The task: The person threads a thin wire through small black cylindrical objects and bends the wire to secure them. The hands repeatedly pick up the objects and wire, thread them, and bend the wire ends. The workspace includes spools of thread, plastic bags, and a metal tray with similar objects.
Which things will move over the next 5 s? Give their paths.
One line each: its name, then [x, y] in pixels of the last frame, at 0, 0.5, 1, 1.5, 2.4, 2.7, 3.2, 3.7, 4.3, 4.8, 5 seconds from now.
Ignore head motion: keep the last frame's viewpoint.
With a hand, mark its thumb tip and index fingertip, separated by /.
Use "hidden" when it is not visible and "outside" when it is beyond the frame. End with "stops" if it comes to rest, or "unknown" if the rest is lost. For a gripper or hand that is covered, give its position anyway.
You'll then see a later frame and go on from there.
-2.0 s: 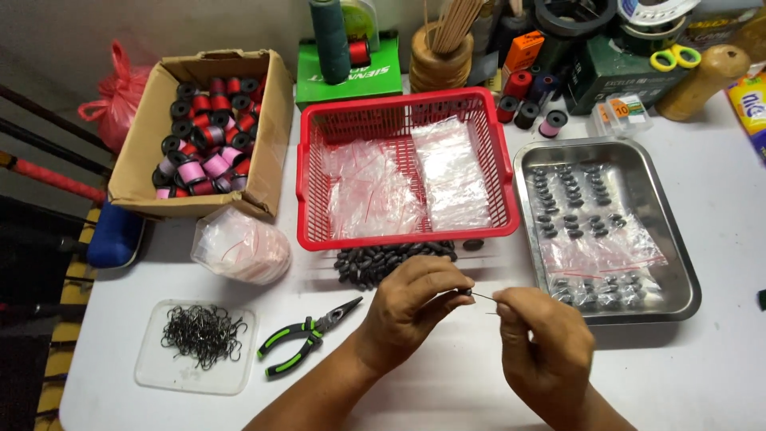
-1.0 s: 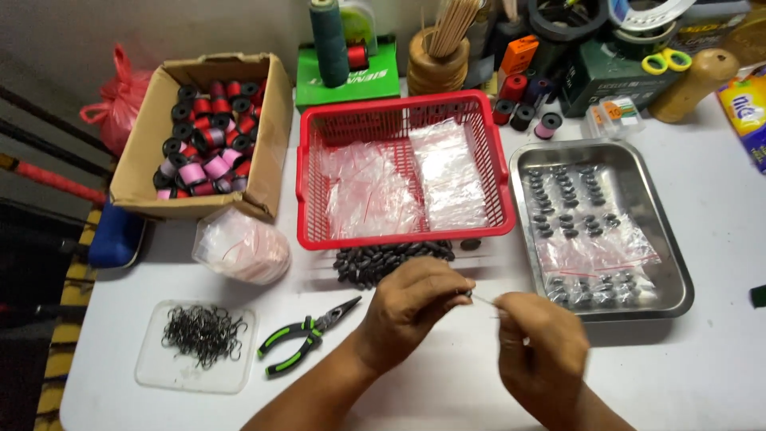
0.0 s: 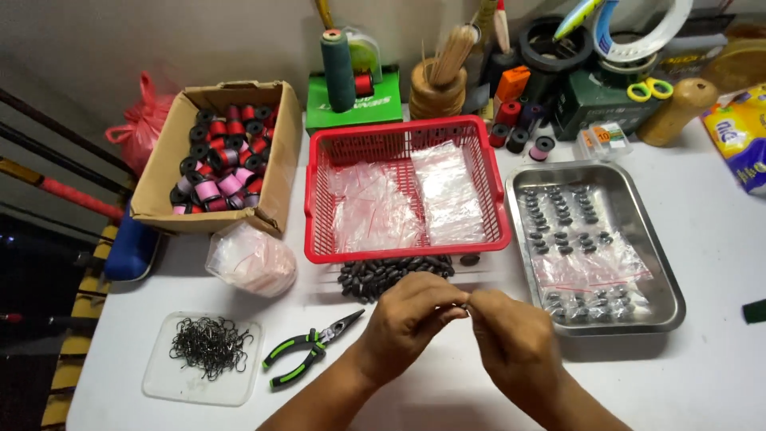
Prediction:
small black oval sinker: [462, 305] [462, 307] [451, 290] [429, 273] [400, 241] [403, 244] [425, 266] [424, 260] [420, 251] stops
thin metal wire: [468, 308] [480, 313] [537, 297] [521, 261] [474, 259] [462, 264] [448, 267] [456, 267] [449, 255] stops
left hand: [463, 314]/[465, 297] [462, 313]/[465, 298] [453, 298]/[454, 284] [430, 275]/[429, 262] [389, 238]/[394, 235] [395, 239]/[396, 233] [437, 273]/[426, 254] [421, 258]/[417, 250] [412, 250]/[422, 249] [418, 252]/[426, 252] [420, 253]/[428, 252]
right hand: [475, 312]/[468, 309] [497, 321]/[488, 316] [587, 302]/[576, 294] [542, 254]/[531, 262] [477, 263]/[476, 259] [466, 270]/[464, 265] [450, 275]/[449, 271] [467, 267]/[461, 263] [475, 262]/[465, 258] [468, 273]/[460, 264] [468, 268]/[462, 260]

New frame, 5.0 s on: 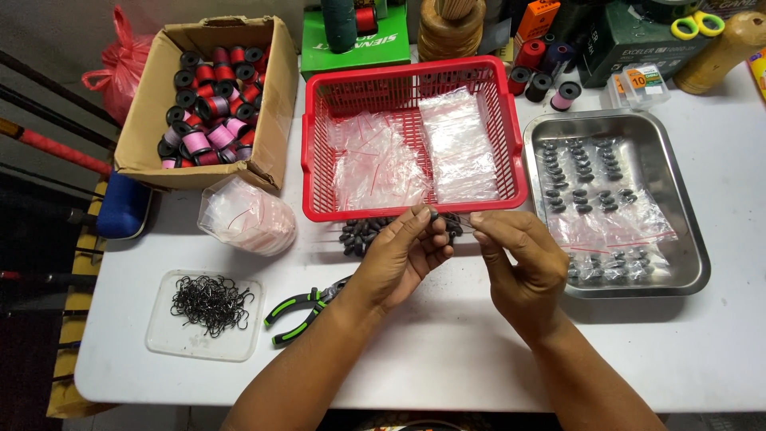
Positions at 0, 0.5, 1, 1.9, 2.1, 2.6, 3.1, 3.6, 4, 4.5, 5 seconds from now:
small black oval sinker: [432, 213] [438, 223] [438, 231] [450, 240] [450, 236] [453, 239] [457, 238] [455, 242] [454, 239] stops
thin metal wire: [463, 214] [479, 215] [469, 236] [468, 238] [468, 235] [464, 239] [464, 239] [463, 242] [469, 240] [468, 240] [460, 241]
left hand: [427, 212]/[436, 212] [438, 224]/[435, 217] [446, 232]/[439, 221] [460, 241]/[459, 230] [457, 237]/[461, 224] [455, 241]/[461, 227] [460, 244]/[459, 225] [461, 244]/[460, 234] [455, 239]/[460, 229] [456, 244]/[451, 233] [458, 242]/[445, 241]
right hand: [480, 229]/[474, 220] [517, 213]/[504, 206] [499, 231]/[491, 227] [491, 236]/[483, 231] [489, 231]/[482, 226] [468, 236]/[462, 236] [462, 239]/[459, 239] [468, 236]/[462, 241] [481, 241]/[472, 244] [485, 235]/[475, 238] [471, 230]/[460, 238]

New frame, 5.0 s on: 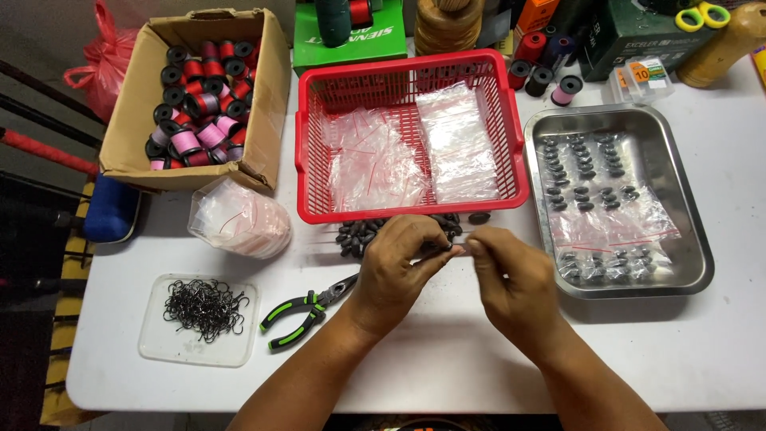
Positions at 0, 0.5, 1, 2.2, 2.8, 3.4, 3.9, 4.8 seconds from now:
thin metal wire: [461, 244] [464, 244] [467, 245] [483, 234] [483, 236] [476, 240] [474, 244] [468, 243]
left hand: [458, 245]/[445, 244] [463, 248]/[463, 238] [461, 246]/[468, 239] [454, 239]/[456, 221] [460, 245]/[461, 226] [459, 248]/[464, 231] [461, 247]/[469, 233] [470, 256]/[466, 234]
right hand: [473, 234]/[461, 242] [465, 237]/[458, 244] [474, 241]/[463, 243] [522, 235]/[510, 229] [512, 237]/[502, 233] [500, 235]/[486, 236] [486, 240]/[473, 243] [476, 238]/[466, 238]

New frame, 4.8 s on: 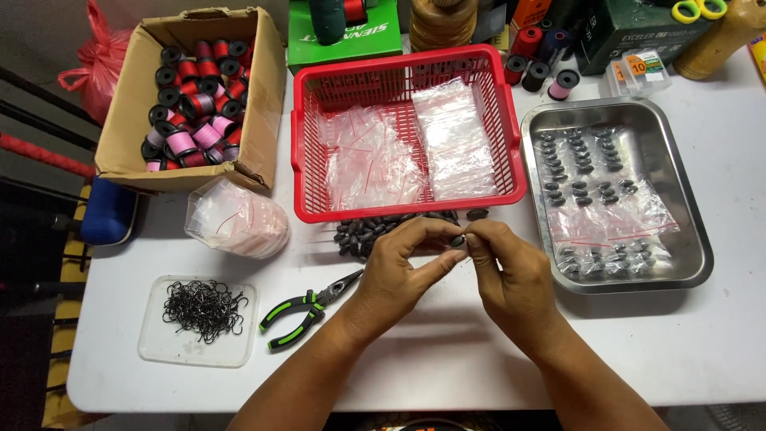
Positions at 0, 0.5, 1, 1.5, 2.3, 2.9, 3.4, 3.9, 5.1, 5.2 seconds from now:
thin metal wire: [466, 239] [465, 243] [470, 239] [467, 241] [466, 244] [471, 242] [501, 219] [482, 228] [465, 239] [472, 238]
left hand: [467, 252]/[463, 230] [465, 250]/[461, 233] [462, 246]/[465, 232] [465, 252]/[468, 235] [460, 247]/[465, 234] [459, 243]/[465, 234] [453, 233]/[459, 221] [456, 235]/[461, 218] stops
right hand: [473, 234]/[463, 235] [473, 233]/[459, 239] [480, 234]/[467, 242] [471, 233]/[461, 238] [471, 233]/[460, 241] [478, 234]/[467, 241] [541, 206]/[528, 208] [510, 223]/[497, 220] [471, 233]/[458, 239] [488, 232]/[473, 236]

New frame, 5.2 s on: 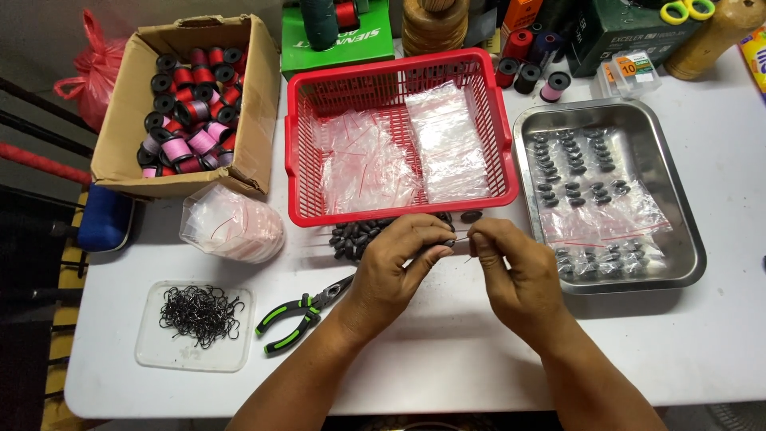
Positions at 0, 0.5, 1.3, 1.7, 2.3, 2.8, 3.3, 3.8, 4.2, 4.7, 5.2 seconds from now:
small black oval sinker: [449, 242] [442, 242] [444, 246] [441, 242] [444, 252] [445, 257] [442, 252] [439, 252] [441, 245] stops
thin metal wire: [463, 239] [462, 240] [457, 244] [465, 240] [460, 249] [460, 253] [457, 253] [451, 254] [465, 241] [451, 246] [458, 243]
left hand: [449, 242]/[456, 231] [445, 243]/[448, 231] [450, 248]/[447, 236] [442, 241]/[449, 230] [444, 250]/[451, 245] [446, 264]/[450, 255] [446, 258]/[444, 247] [447, 259]/[433, 247] [444, 252]/[443, 239] [453, 262]/[449, 239] [450, 256]/[447, 242]
right hand: [479, 233]/[465, 237] [488, 233]/[473, 238] [468, 241]/[453, 248] [491, 237]/[476, 241] [471, 243]/[459, 244] [470, 255]/[463, 250] [471, 253]/[461, 249] [461, 255]/[451, 251] [485, 248]/[477, 246] [455, 252]/[449, 241] [476, 247]/[466, 243]

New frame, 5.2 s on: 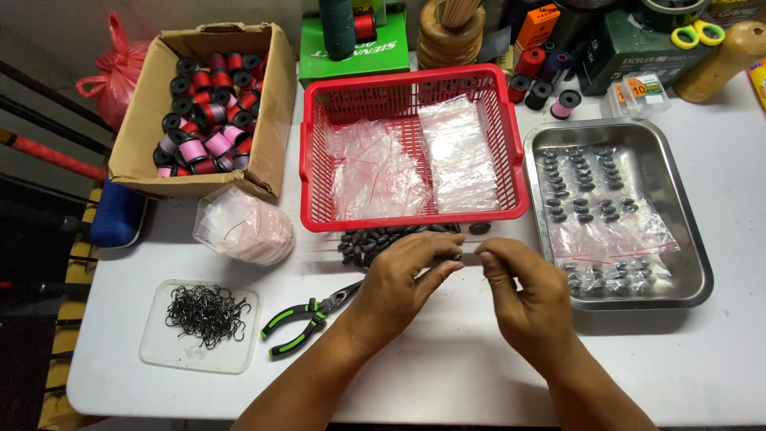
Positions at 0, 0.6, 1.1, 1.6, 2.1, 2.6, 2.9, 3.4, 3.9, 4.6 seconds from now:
small black oval sinker: [456, 256] [459, 262] [459, 244] [493, 262] [495, 269] [497, 280] [497, 278] [504, 257] [454, 245] [436, 255]
thin metal wire: [470, 254] [470, 260] [611, 278] [556, 219] [557, 218] [558, 219] [558, 218] [557, 218] [546, 225] [468, 245]
left hand: [462, 266]/[459, 252] [461, 270]/[469, 256] [461, 255]/[460, 236] [496, 263]/[496, 252] [495, 273]/[497, 259] [502, 281]/[499, 271] [503, 282]/[499, 269] [512, 272]/[514, 237] [461, 258]/[455, 231] [439, 262]/[434, 249]
right hand: [488, 258]/[478, 254] [480, 263]/[472, 258] [675, 228]/[657, 233] [584, 222]/[574, 217] [585, 222]/[575, 215] [585, 222]/[575, 215] [585, 221]/[575, 214] [586, 217]/[571, 215] [571, 216]/[556, 213] [481, 251]/[488, 257]

